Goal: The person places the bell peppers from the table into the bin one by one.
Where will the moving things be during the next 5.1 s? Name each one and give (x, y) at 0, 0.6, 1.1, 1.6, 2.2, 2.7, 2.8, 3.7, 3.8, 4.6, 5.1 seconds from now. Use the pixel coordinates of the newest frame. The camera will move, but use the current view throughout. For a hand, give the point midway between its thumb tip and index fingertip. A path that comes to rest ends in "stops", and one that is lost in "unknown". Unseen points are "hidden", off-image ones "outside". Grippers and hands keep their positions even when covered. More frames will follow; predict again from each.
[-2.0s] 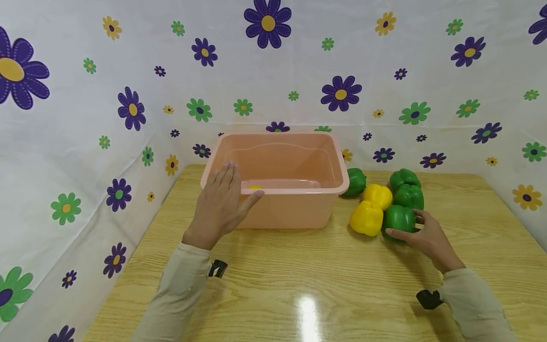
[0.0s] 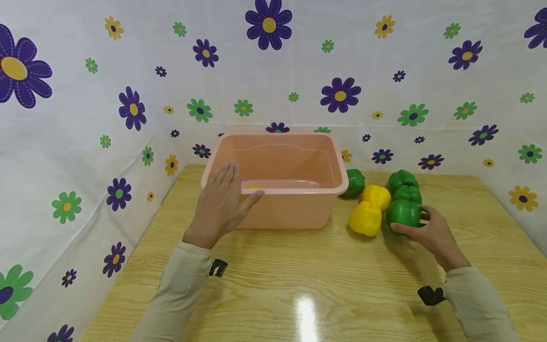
green bell pepper: (403, 217) (405, 211) (406, 205) (404, 199) (391, 190) (384, 183) (380, 180) (370, 166) (369, 165) (359, 159) (355, 156)
right hand: (389, 212) (391, 207) (390, 202) (389, 195) (377, 185) (369, 178) (367, 176) (357, 162) (356, 162) (347, 155) (344, 153)

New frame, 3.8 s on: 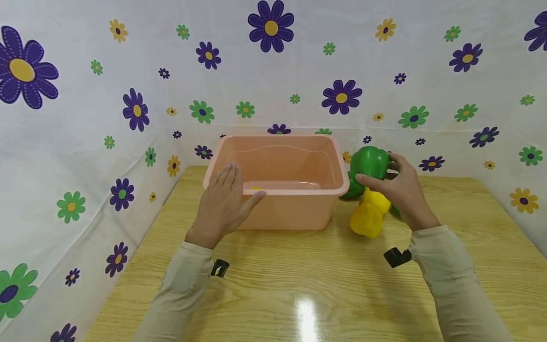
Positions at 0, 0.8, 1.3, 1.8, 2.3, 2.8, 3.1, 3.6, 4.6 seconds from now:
green bell pepper: (370, 166) (358, 160) (354, 157) (349, 156) (345, 156) (343, 157) (341, 157) (338, 158) (336, 160)
right hand: (357, 163) (349, 157) (345, 154) (340, 153) (338, 154) (336, 154) (334, 154) (332, 155) (329, 157)

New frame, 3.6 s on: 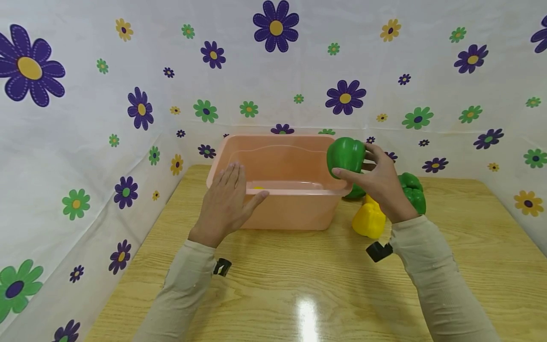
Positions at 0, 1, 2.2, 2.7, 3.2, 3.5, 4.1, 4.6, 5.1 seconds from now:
green bell pepper: (345, 158) (343, 159) (293, 188) stops
right hand: (336, 156) (332, 157) (333, 155) (340, 155) (353, 158) (358, 161) (366, 166) (370, 171) (370, 177)

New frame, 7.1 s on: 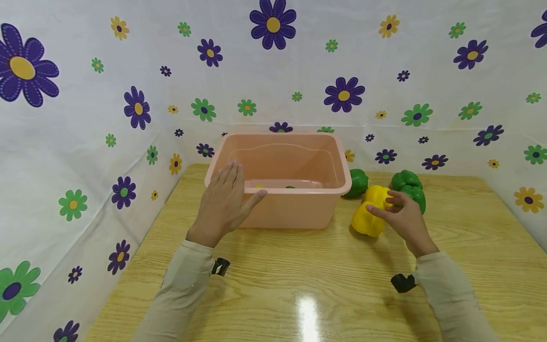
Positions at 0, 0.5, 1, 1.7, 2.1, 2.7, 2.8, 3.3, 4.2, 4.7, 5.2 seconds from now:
right hand: (363, 196) (361, 200) (359, 201) (357, 204) (356, 206) (354, 208) (354, 208) (352, 209) (349, 212) stops

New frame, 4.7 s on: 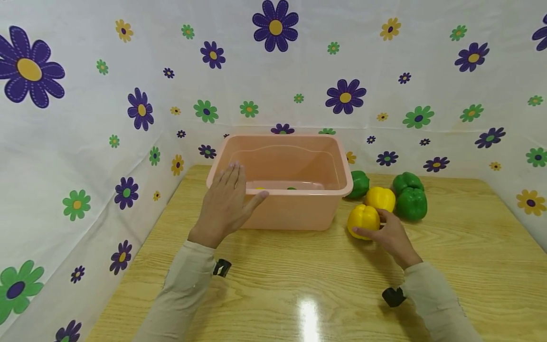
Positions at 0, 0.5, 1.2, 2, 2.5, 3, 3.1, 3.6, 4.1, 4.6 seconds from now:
yellow bell pepper: (363, 222) (364, 222) (364, 221) (366, 215) (367, 206) (370, 195) (371, 193) (374, 181) (376, 172) (373, 165)
right hand: (349, 215) (350, 215) (349, 215) (353, 208) (353, 199) (355, 189) (356, 187) (359, 174) (360, 166) (358, 160)

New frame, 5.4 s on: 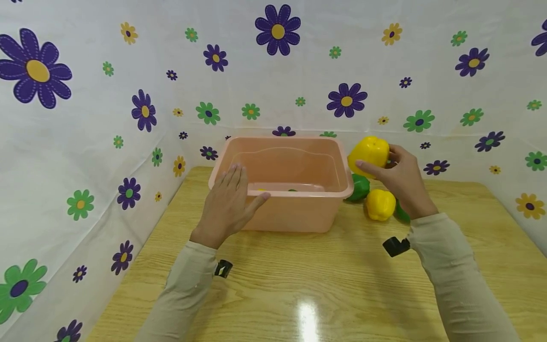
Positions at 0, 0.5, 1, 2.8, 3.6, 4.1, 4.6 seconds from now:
yellow bell pepper: (368, 157) (362, 152) (357, 152) (346, 156) (333, 162) (309, 183) (309, 183)
right hand: (354, 153) (347, 150) (342, 150) (332, 155) (333, 153) (337, 151) (333, 163)

